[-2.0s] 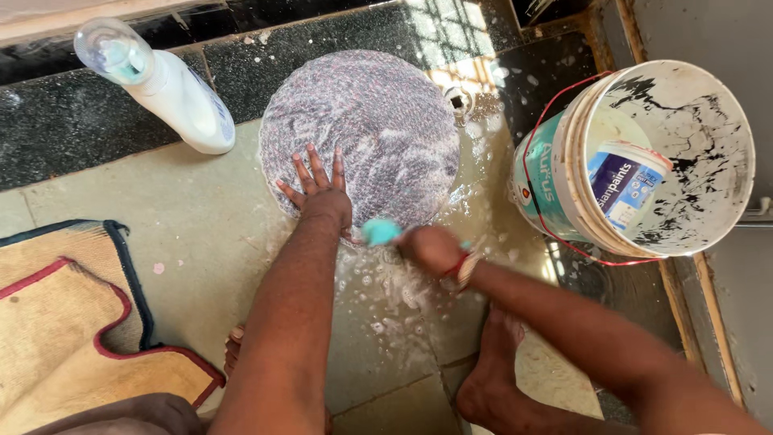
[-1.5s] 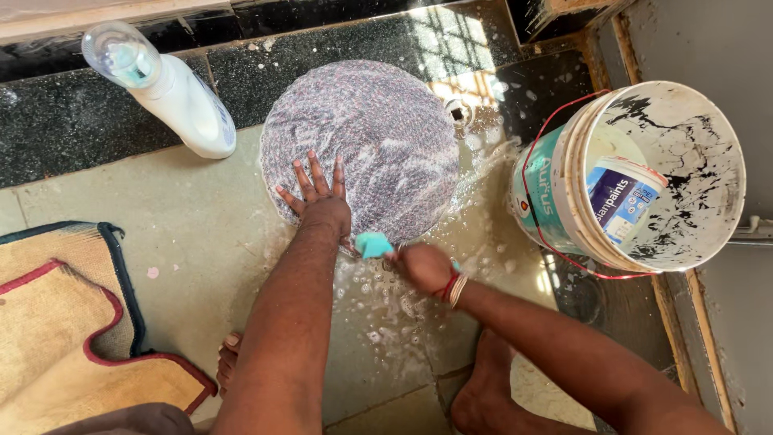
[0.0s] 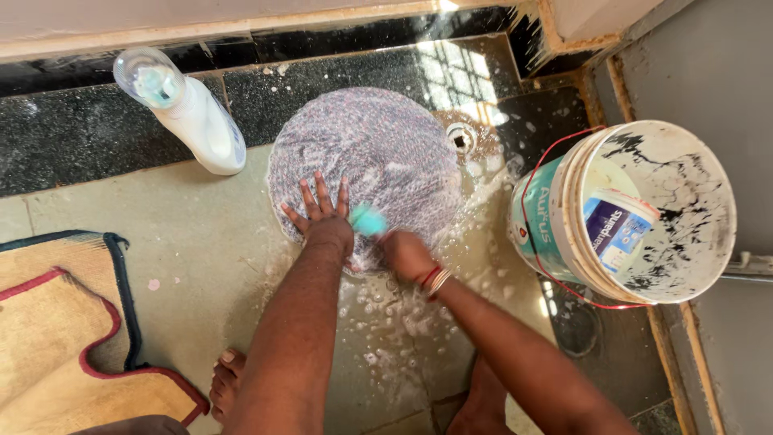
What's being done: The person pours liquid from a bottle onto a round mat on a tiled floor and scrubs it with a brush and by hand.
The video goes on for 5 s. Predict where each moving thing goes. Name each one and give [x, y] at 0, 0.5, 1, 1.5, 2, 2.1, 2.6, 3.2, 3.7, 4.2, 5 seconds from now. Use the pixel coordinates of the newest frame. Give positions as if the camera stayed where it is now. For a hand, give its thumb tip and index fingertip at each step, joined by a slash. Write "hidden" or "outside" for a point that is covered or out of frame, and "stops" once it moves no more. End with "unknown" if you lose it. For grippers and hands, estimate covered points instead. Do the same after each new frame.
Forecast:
teal scrub brush: [368, 222] [395, 193] [398, 195] [381, 188] [438, 181] [485, 182] [463, 199] [459, 182] [448, 169] [458, 181] [393, 193]
round purple-grey woven mat: [364, 179] [364, 179] [364, 179] [364, 179] [364, 179] [364, 179] [364, 179] [364, 179] [359, 179] [359, 198] [360, 209]
left hand: [346, 264]/[341, 176] [352, 268]/[340, 177] [355, 268]/[341, 176] [349, 266]/[338, 177] [352, 266]/[338, 174] [351, 268]/[339, 177] [354, 266]/[342, 175] [349, 268]/[339, 178] [379, 205]/[376, 154] [355, 228]/[373, 180] [377, 260]/[312, 202]
right hand: [389, 239]/[394, 243] [410, 217]/[409, 223] [420, 214]/[423, 220] [408, 205]/[407, 215] [449, 208]/[450, 209] [481, 198]/[485, 210] [469, 216]/[475, 228] [465, 203]/[460, 205] [452, 181]/[458, 199] [458, 194]/[458, 205] [408, 213]/[412, 221]

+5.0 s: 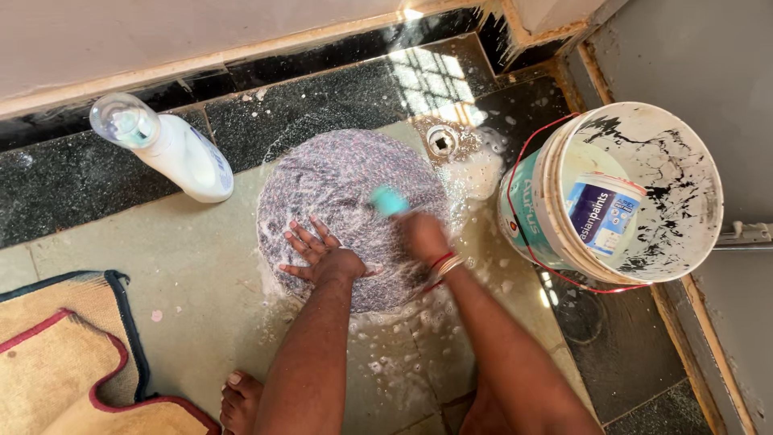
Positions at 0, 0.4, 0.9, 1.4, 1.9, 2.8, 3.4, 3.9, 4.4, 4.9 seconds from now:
teal scrub brush: [389, 202] [382, 208] [373, 206] [343, 218] [356, 193] [361, 190] [317, 210] [338, 192] [348, 189] [356, 160]
left hand: [376, 270]/[308, 220] [377, 269]/[306, 216] [377, 268]/[309, 214] [367, 255]/[305, 210] [375, 268]/[306, 215] [372, 270]/[305, 214] [365, 256]/[306, 209] [354, 285]/[315, 205] [346, 286]/[317, 199] [323, 256]/[316, 187]
right hand: [405, 220]/[410, 228] [394, 223]/[407, 235] [390, 224]/[396, 231] [364, 227]/[377, 238] [374, 212]/[382, 216] [375, 207]/[383, 218] [346, 222]/[354, 223] [362, 209]/[370, 213] [369, 207]/[376, 211] [369, 179]/[376, 184]

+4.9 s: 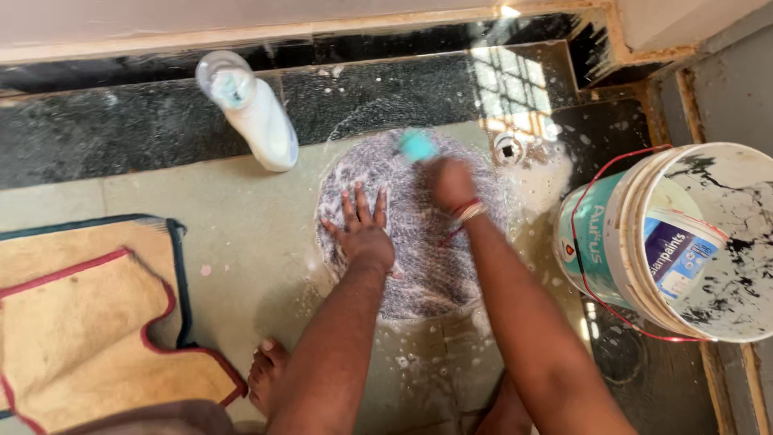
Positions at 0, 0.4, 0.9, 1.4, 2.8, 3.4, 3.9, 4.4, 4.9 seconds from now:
teal scrub brush: [418, 147] [400, 152] [415, 133] [339, 178] [364, 151] [337, 177] [331, 192] [342, 173] [357, 178]
left hand: [374, 240]/[382, 171] [393, 272]/[363, 184] [387, 252]/[343, 190] [391, 268]/[339, 197] [391, 269]/[333, 198] [391, 277]/[342, 199] [388, 277]/[342, 201] [393, 270]/[338, 196] [391, 270]/[336, 197]
right hand: [428, 169]/[433, 175] [406, 166]/[425, 177] [422, 154]/[422, 156] [354, 194]/[361, 194] [370, 166]/[377, 175] [353, 191]/[361, 195] [351, 206]/[360, 213] [358, 184]/[365, 192] [378, 203]/[376, 202]

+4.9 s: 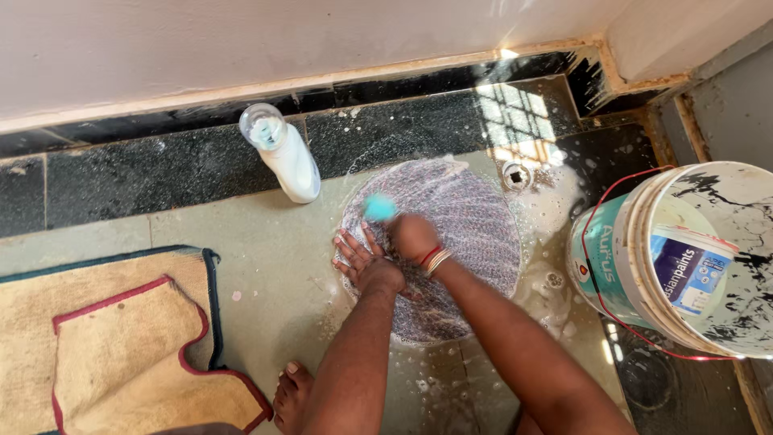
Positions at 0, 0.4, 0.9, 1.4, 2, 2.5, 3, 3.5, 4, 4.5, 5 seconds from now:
teal scrub brush: [379, 208] [445, 179] [400, 176] [351, 220] [359, 232] [400, 212] [376, 275] [379, 272] [415, 229] [418, 292] [427, 305]
left hand: [411, 294]/[360, 224] [414, 292]/[359, 229] [416, 313]/[346, 261] [408, 322]/[349, 263] [413, 317]/[346, 260] [361, 298]/[347, 261] [374, 314]/[348, 277] [363, 302]/[340, 255] [363, 272]/[383, 235] [392, 258]/[382, 219] [391, 278]/[379, 224]
right hand: [399, 231]/[397, 231] [449, 203]/[452, 208] [409, 194]/[408, 196] [383, 226]/[375, 219] [378, 253]/[374, 247] [406, 236]/[416, 244] [389, 281]/[410, 279] [399, 279]/[412, 284] [435, 264]/[437, 262] [437, 314]/[440, 310] [449, 305]/[446, 303]

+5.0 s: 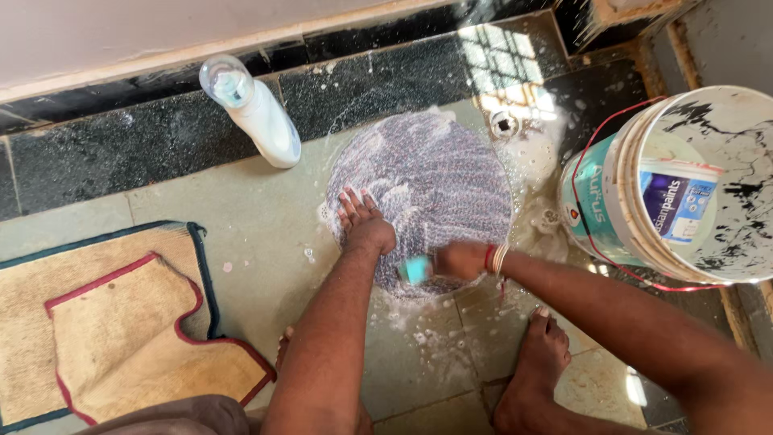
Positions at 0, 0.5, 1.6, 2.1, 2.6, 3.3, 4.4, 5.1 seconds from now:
teal scrub brush: [417, 269] [427, 203] [439, 245] [439, 206] [455, 201] [427, 288] [424, 289] [412, 206]
left hand: [377, 246]/[358, 193] [379, 247]/[361, 195] [393, 263]/[405, 176] [402, 249]/[394, 178] [402, 260]/[396, 177] [393, 265]/[391, 183] [360, 205]/[413, 178] [396, 272]/[380, 186]
right hand: [438, 267]/[435, 265] [445, 210]/[460, 221] [455, 258]/[468, 265] [453, 231]/[461, 234] [465, 219]/[478, 228] [450, 283]/[449, 283] [443, 284]/[457, 287] [430, 212]/[442, 216]

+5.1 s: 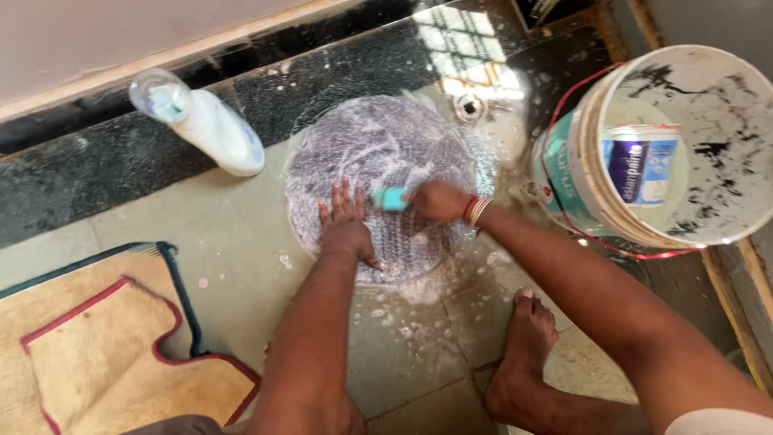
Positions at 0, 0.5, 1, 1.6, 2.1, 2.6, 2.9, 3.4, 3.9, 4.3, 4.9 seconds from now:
teal scrub brush: [390, 199] [393, 255] [458, 176] [411, 194] [410, 219] [419, 207] [423, 201] [434, 168] [431, 164] [421, 195] [434, 169]
left hand: [378, 268]/[354, 184] [386, 265]/[328, 199] [351, 256]/[336, 174] [349, 231]/[336, 183] [352, 226]/[337, 177] [380, 218]/[334, 178] [388, 230]/[337, 174] [388, 230]/[343, 169] [366, 226]/[354, 153] [359, 198]/[372, 152] [394, 213]/[356, 178]
right hand: [408, 204]/[421, 206] [405, 255]/[419, 258] [482, 177]/[499, 177] [425, 215]/[433, 220] [427, 246]/[429, 242] [441, 230]/[448, 232] [440, 223]/[448, 227] [447, 185]/[465, 196] [445, 181]/[459, 194] [445, 216]/[452, 213] [449, 193]/[456, 195]

